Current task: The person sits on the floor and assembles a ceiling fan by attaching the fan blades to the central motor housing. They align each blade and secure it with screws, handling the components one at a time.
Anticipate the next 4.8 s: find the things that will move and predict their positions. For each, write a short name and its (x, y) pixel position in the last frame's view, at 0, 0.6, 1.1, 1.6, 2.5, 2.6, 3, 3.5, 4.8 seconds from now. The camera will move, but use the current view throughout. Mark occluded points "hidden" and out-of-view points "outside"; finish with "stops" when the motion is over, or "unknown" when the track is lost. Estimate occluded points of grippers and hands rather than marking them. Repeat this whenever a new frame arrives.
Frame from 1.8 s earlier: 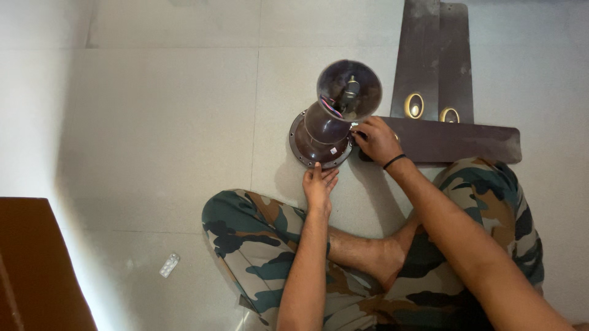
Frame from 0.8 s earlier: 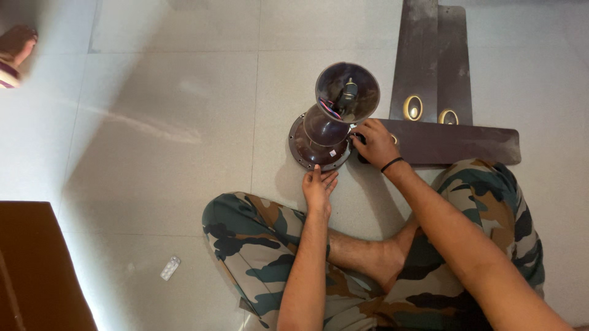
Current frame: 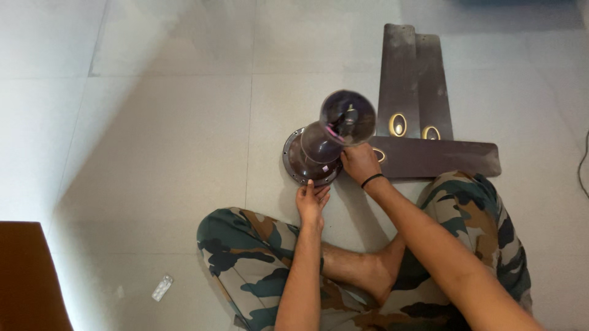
dark brown ceiling fan motor housing with canopy: (324, 142) (310, 142) (315, 139) (314, 140) (322, 142) (320, 141) (318, 139) (313, 141) (306, 144)

